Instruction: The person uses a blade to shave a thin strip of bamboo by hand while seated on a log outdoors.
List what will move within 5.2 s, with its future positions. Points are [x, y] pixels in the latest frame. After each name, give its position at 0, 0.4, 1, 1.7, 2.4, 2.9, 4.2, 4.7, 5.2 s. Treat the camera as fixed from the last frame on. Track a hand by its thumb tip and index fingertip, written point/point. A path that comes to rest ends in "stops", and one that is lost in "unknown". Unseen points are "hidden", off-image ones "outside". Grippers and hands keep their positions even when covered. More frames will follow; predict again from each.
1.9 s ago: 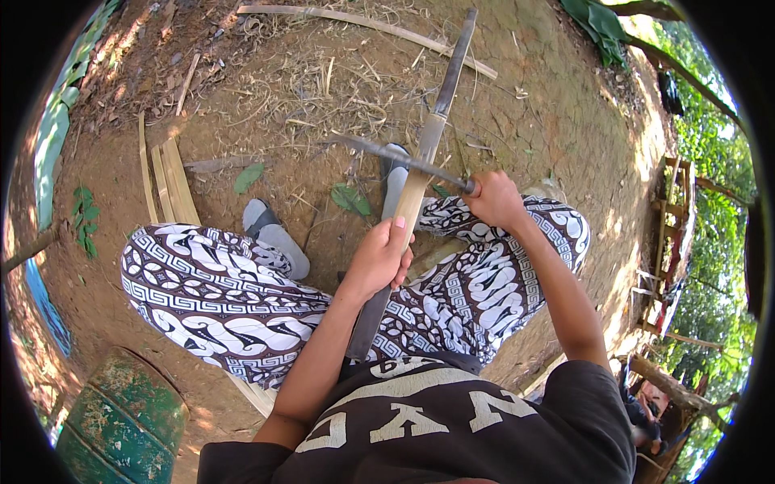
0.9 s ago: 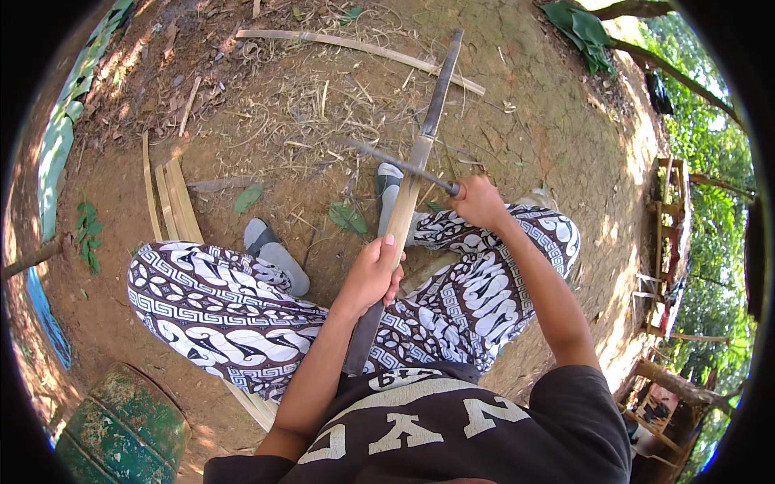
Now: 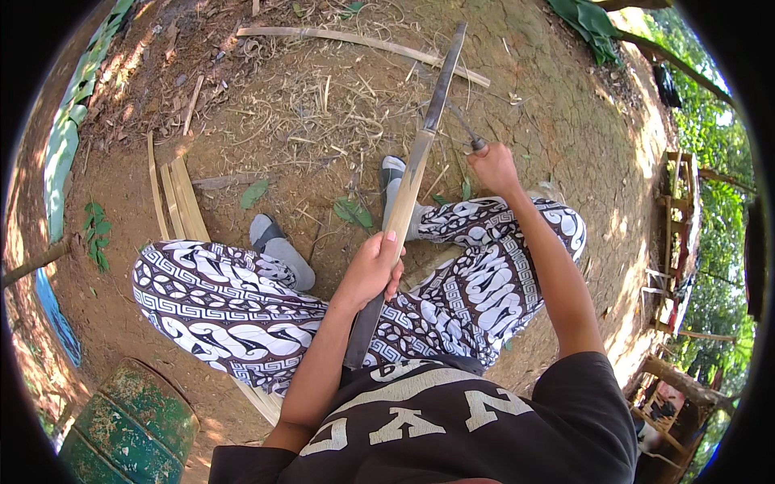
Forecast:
curved machete: [466, 126] [390, 200] [389, 195] [379, 210] [383, 196] [402, 172] [403, 205] [409, 174] [418, 176]
right hand: [478, 153]/[480, 159] [450, 211]/[454, 209] [447, 212]/[451, 211] [442, 220]/[445, 218] [440, 212]/[446, 213] [455, 190]/[463, 196] [459, 212]/[462, 210] [466, 194]/[471, 198] [460, 189]/[466, 189]

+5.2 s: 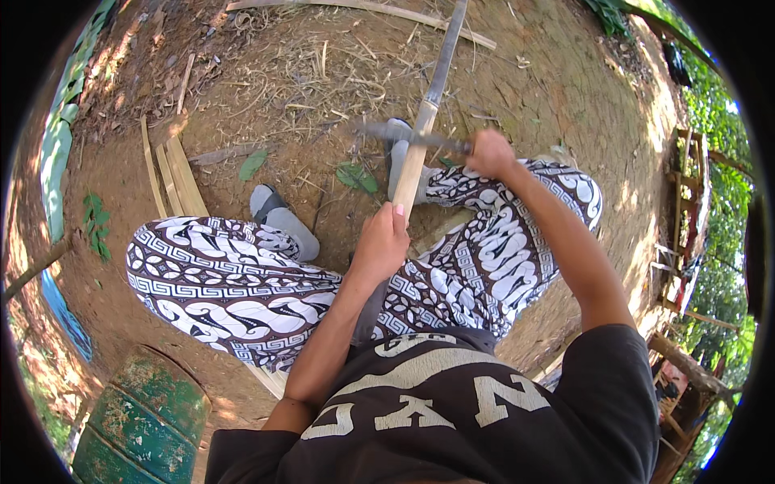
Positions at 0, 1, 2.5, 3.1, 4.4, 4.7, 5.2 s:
partly shaved bamboo strip with dark ends: [408, 177] [420, 175] [414, 180] [432, 177] [419, 179] [422, 178] [426, 173]
curved machete: [424, 139] [500, 81] [411, 138] [389, 193] [401, 167] [451, 93] [417, 130]
left hand: [402, 208]/[401, 226] [410, 207]/[408, 224] [406, 215]/[402, 225] [415, 212]/[426, 224] [409, 212]/[404, 229] [413, 210]/[412, 230] [431, 158]/[443, 177]
right hand: [468, 152]/[475, 152] [510, 110]/[512, 112] [467, 159]/[471, 159] [460, 207]/[466, 204] [466, 171]/[469, 171] [487, 122]/[491, 129] [475, 148]/[480, 150]

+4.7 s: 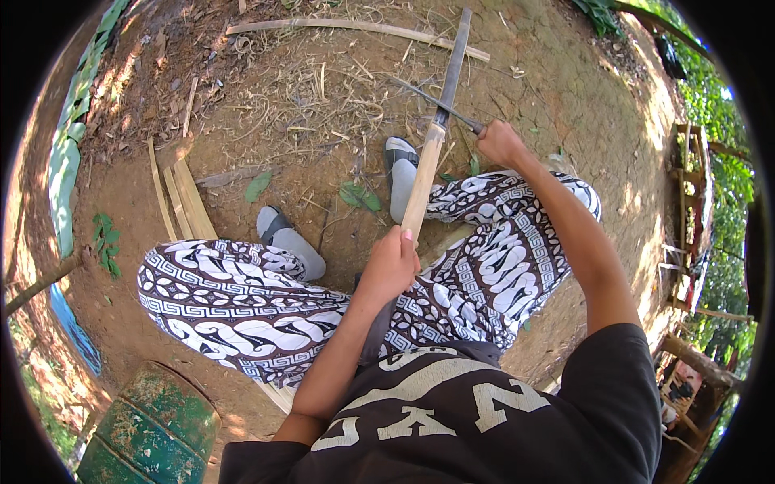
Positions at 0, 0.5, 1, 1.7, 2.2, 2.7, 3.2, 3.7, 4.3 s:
curved machete: [444, 108] [413, 148] [408, 158] [423, 92] [408, 155] [422, 124] [467, 90] [410, 152] [424, 125]
left hand: [411, 228]/[412, 247] [427, 176]/[441, 193] [428, 184]/[432, 201] [428, 180]/[436, 195] [429, 183]/[434, 200] [425, 184]/[430, 201] [426, 182]/[432, 199] [421, 180]/[433, 197] [423, 186]/[429, 204]
right hand: [482, 135]/[486, 141] [471, 161]/[476, 163] [464, 173]/[470, 170] [466, 130]/[469, 133] [467, 179]/[474, 178] [472, 153]/[478, 153] [484, 130]/[489, 137] [465, 174]/[470, 175] [468, 155]/[473, 157]

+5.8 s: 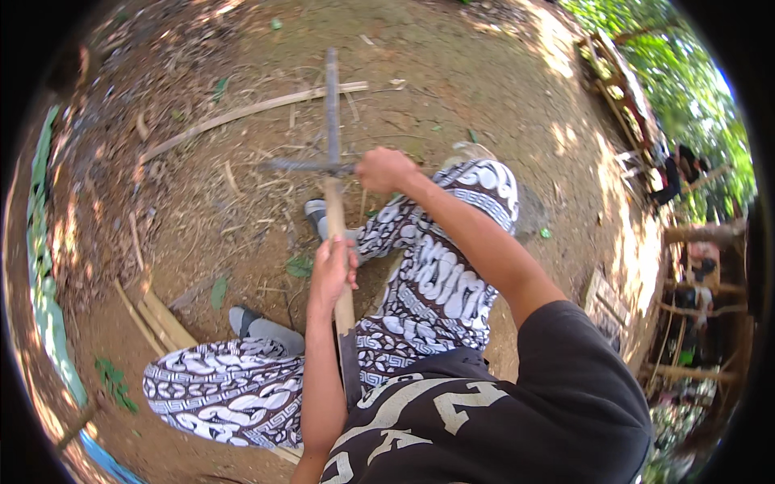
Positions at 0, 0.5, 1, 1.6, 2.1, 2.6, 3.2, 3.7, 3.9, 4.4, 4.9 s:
curved machete: [321, 167] [306, 200] [315, 211] [324, 211] [334, 145] [333, 201] [331, 211] [332, 205] [339, 207] [335, 198] [349, 210]
right hand: [370, 179]/[371, 178] [364, 212]/[363, 209] [369, 208]/[373, 203] [378, 200]/[388, 200] [372, 162]/[378, 162] [385, 193]/[391, 191] [385, 196]/[392, 194] [383, 196]/[393, 193] [389, 194]/[399, 190] stops

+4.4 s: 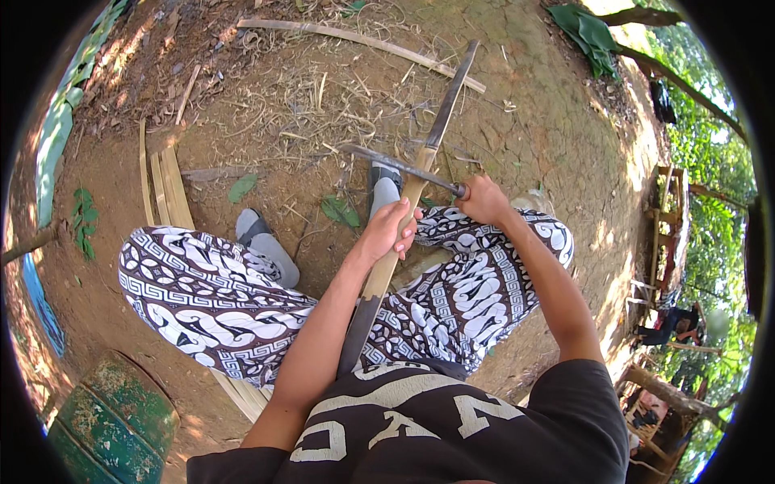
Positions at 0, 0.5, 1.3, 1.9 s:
curved machete: [413, 169] [415, 186] [410, 147] [415, 170]
right hand: [460, 192]/[469, 196] [462, 194]/[465, 193] [460, 177]/[466, 179] [466, 190]/[473, 191]

